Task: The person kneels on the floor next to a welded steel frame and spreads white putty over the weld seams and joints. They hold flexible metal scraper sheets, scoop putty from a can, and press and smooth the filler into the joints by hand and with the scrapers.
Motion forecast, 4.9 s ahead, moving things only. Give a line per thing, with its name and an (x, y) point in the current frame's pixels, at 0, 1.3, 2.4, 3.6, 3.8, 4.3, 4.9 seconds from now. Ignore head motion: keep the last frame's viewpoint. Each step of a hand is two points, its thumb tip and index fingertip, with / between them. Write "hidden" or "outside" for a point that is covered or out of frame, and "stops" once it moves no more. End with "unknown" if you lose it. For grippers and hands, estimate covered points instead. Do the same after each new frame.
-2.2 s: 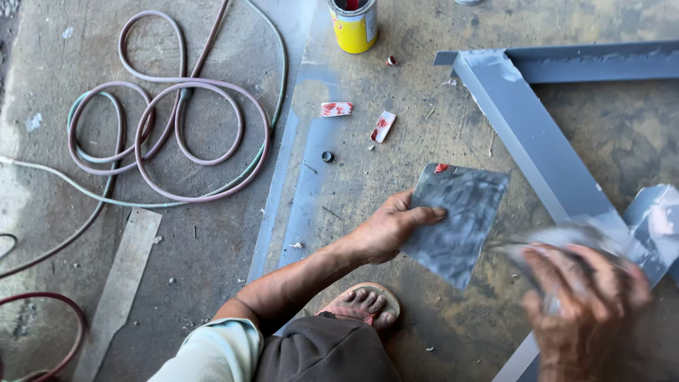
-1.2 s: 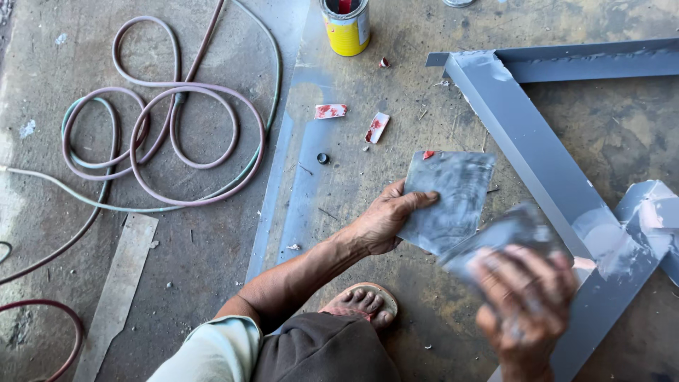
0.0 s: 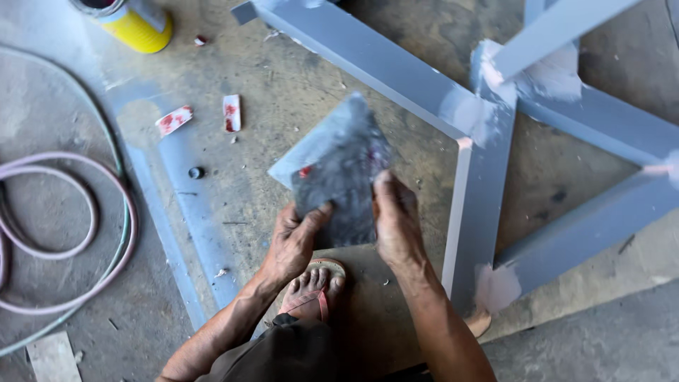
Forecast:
metal scraper sheet with red dab: (335, 204) (302, 165) hidden hidden outside (416, 167) (400, 172)
metal scraper sheet with purple stain: (334, 143) (316, 78) hidden hidden outside (441, 164) (579, 137)
left hand: (326, 208)/(336, 194) (280, 175)/(286, 165) outside outside outside (411, 160)/(382, 166) (392, 161)/(391, 180)
right hand: (384, 175)/(354, 173) (486, 286)/(497, 290) (462, 276)/(466, 259) (456, 283)/(428, 287) (568, 234)/(467, 201) (448, 216)/(429, 211) (589, 148)/(585, 142)

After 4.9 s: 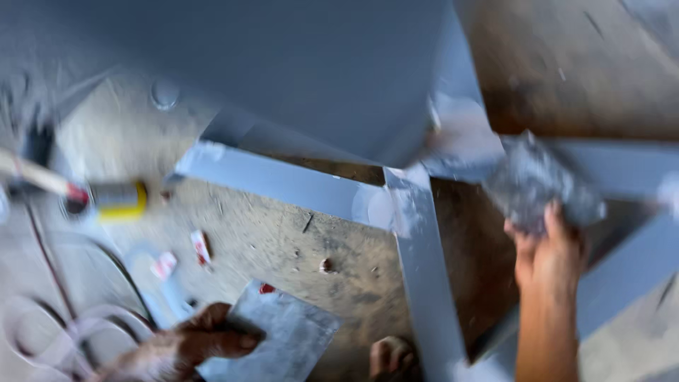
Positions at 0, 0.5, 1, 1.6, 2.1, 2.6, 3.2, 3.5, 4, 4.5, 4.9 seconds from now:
metal scraper sheet with red dab: (276, 337) (259, 312) (256, 324) (255, 351) (262, 344) (265, 339) (266, 340) (263, 340) (260, 337) (239, 349) (246, 345)
metal scraper sheet with purple stain: (541, 186) (510, 178) (517, 178) (618, 203) (559, 155) (536, 148) (539, 142) (534, 138) (532, 136) (530, 132) (529, 131)
left hand: (253, 339)/(274, 343) (236, 302)/(256, 291) (231, 314)/(253, 308) (229, 343)/(244, 344) (237, 343)/(228, 343) (236, 334)/(230, 339) (239, 334)/(225, 342) (240, 336)/(225, 340) (240, 334)/(241, 334) (224, 345)/(234, 346) (227, 341)/(203, 359)
right hand: (553, 201)/(555, 188) (525, 183)/(524, 180) (528, 181)/(527, 177) (614, 240)/(624, 221) (573, 183)/(548, 165) (548, 172)/(529, 152) (553, 165)/(533, 143) (549, 158)/(532, 136) (548, 146)/(529, 130) (535, 134)/(532, 116) (536, 140)/(532, 122)

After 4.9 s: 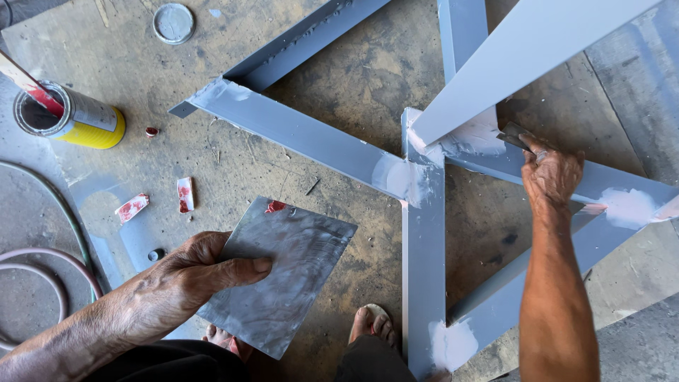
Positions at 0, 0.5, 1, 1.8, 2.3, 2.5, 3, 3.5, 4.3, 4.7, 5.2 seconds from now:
metal scraper sheet with red dab: (278, 276) (285, 274) (280, 276) (294, 284) (293, 285) (292, 285) (294, 290) (282, 293) (248, 264) stops
metal scraper sheet with purple stain: (518, 138) (518, 143) (557, 135) (535, 141) (528, 143) (524, 147) (514, 143) (545, 129) (599, 149) (591, 184) (484, 149)
left hand: (263, 269)/(227, 288) (265, 271)/(237, 284) (267, 267)/(230, 285) (285, 274)/(277, 300) (279, 278)/(283, 307) (280, 277)/(292, 302) (279, 287)/(279, 305) (275, 284)/(278, 310) (233, 257)/(247, 254) (231, 250)/(243, 254) (235, 252)/(241, 259)
right hand: (522, 146)/(522, 131) (518, 161)/(517, 143) (562, 146)/(579, 139) (537, 158)/(564, 123) (531, 136)/(542, 137) (526, 135)/(537, 130) (516, 136)/(519, 122) (545, 129)/(556, 108) (595, 151)/(627, 151) (563, 191)/(601, 192) (485, 176)/(483, 144)

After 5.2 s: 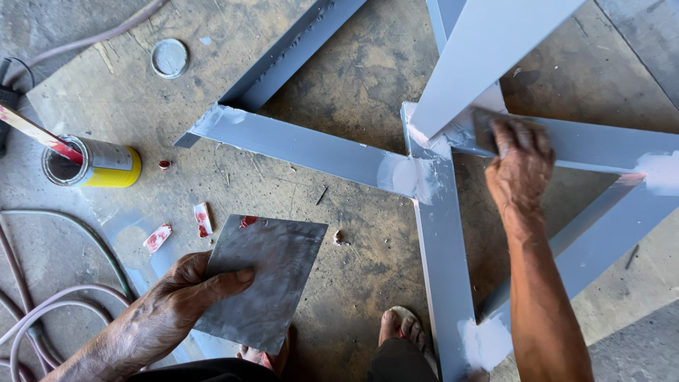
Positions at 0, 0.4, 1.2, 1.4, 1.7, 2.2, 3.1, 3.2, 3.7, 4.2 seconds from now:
metal scraper sheet with red dab: (262, 281) (275, 286) (265, 280) (260, 266) (251, 244) (256, 201) (321, 199) (306, 204) (244, 260) (60, 294)
metal scraper sheet with purple stain: (496, 129) (533, 124) (499, 151) (503, 133) (474, 197) (414, 190) (350, 151) (347, 162) (276, 208) (43, 246)
left hand: (244, 276)/(254, 281) (250, 292)/(248, 299) (242, 283)/(259, 276) (237, 265)/(258, 264) (226, 251)/(251, 239) (230, 208)/(257, 188) (310, 214)/(317, 199) (290, 228)/(296, 210) (230, 286)/(246, 274) (48, 302)/(76, 292)
right hand: (502, 158)/(494, 124) (541, 155)/(528, 137) (515, 167)/(503, 145) (520, 158)/(507, 136) (518, 215)/(489, 194) (428, 194)/(425, 177) (413, 162)/(364, 125) (402, 160)/(381, 112) (295, 179)/(305, 181) (205, 151)/(226, 149)

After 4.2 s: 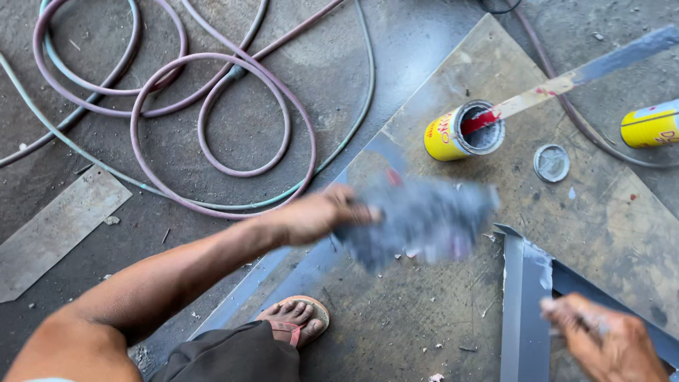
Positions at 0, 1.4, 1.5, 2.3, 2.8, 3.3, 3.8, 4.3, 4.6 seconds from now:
metal scraper sheet with red dab: (384, 221) (370, 149) (372, 144) (394, 115) (449, 102) (469, 131) (479, 158) (475, 166) (472, 168)
metal scraper sheet with purple stain: (451, 218) (401, 107) (404, 103) (406, 62) (474, 50) (513, 89) (537, 116) (522, 133) (517, 137)
long red-stained stirring stick: (568, 82) (519, 156) (520, 159) (563, 165) (605, 171) (540, 214) (546, 240) (536, 249) (527, 246)
left hand: (377, 217)/(383, 229) (359, 147)/(367, 149) (362, 142)/(369, 145) (387, 107)/(398, 108) (445, 73)/(461, 89) (458, 117)/(463, 140) (468, 137)/(475, 156) (467, 145)/(478, 158) (465, 148)/(475, 164)
right hand: (540, 313)/(538, 322) (532, 158)/(543, 166) (529, 158)/(541, 163) (587, 177)/(593, 192) (613, 230)/(611, 240) (587, 248)/(591, 239) (571, 281)/(586, 256) (567, 311)/(588, 279) (555, 311)/(548, 279)

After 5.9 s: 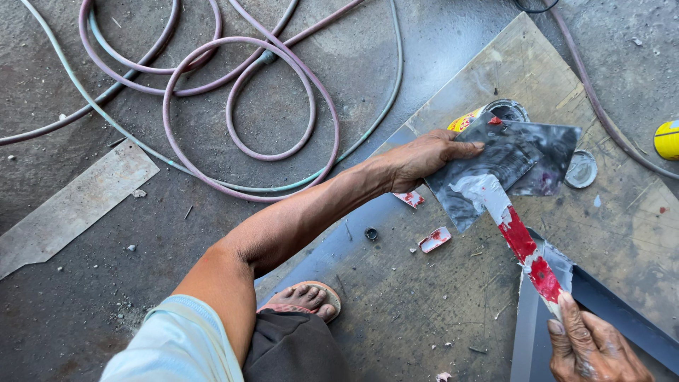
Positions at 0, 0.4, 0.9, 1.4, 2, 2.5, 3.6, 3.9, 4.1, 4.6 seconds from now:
metal scraper sheet with red dab: (480, 170) (480, 168) (475, 152) (458, 147) (441, 137) (479, 200) (462, 224) (447, 209) (450, 189) (465, 226)
metal scraper sheet with purple stain: (548, 156) (534, 146) (509, 118) (492, 111) (484, 82) (548, 154) (470, 267) (461, 270) (506, 283) (501, 251)
long red-stained stirring stick: (527, 253) (535, 250) (551, 244) (535, 228) (561, 169) (594, 177) stops
left hand: (483, 147)/(484, 166) (484, 162)/(472, 173) (474, 146)/(464, 161) (445, 121)/(454, 134) (422, 118)/(436, 131) (469, 175)/(473, 202) (462, 209)/(464, 216) (448, 187)/(453, 199) (441, 169)/(449, 184) (457, 210)/(467, 214)
right hand: (556, 329)/(565, 300) (587, 336)/(589, 312) (595, 314)/(603, 296) (572, 320)/(581, 288) (581, 199)/(592, 185) (576, 180)/(564, 166) (461, 276)/(466, 262) (459, 279)/(457, 268) (503, 278)/(515, 267) (484, 280)/(482, 260)

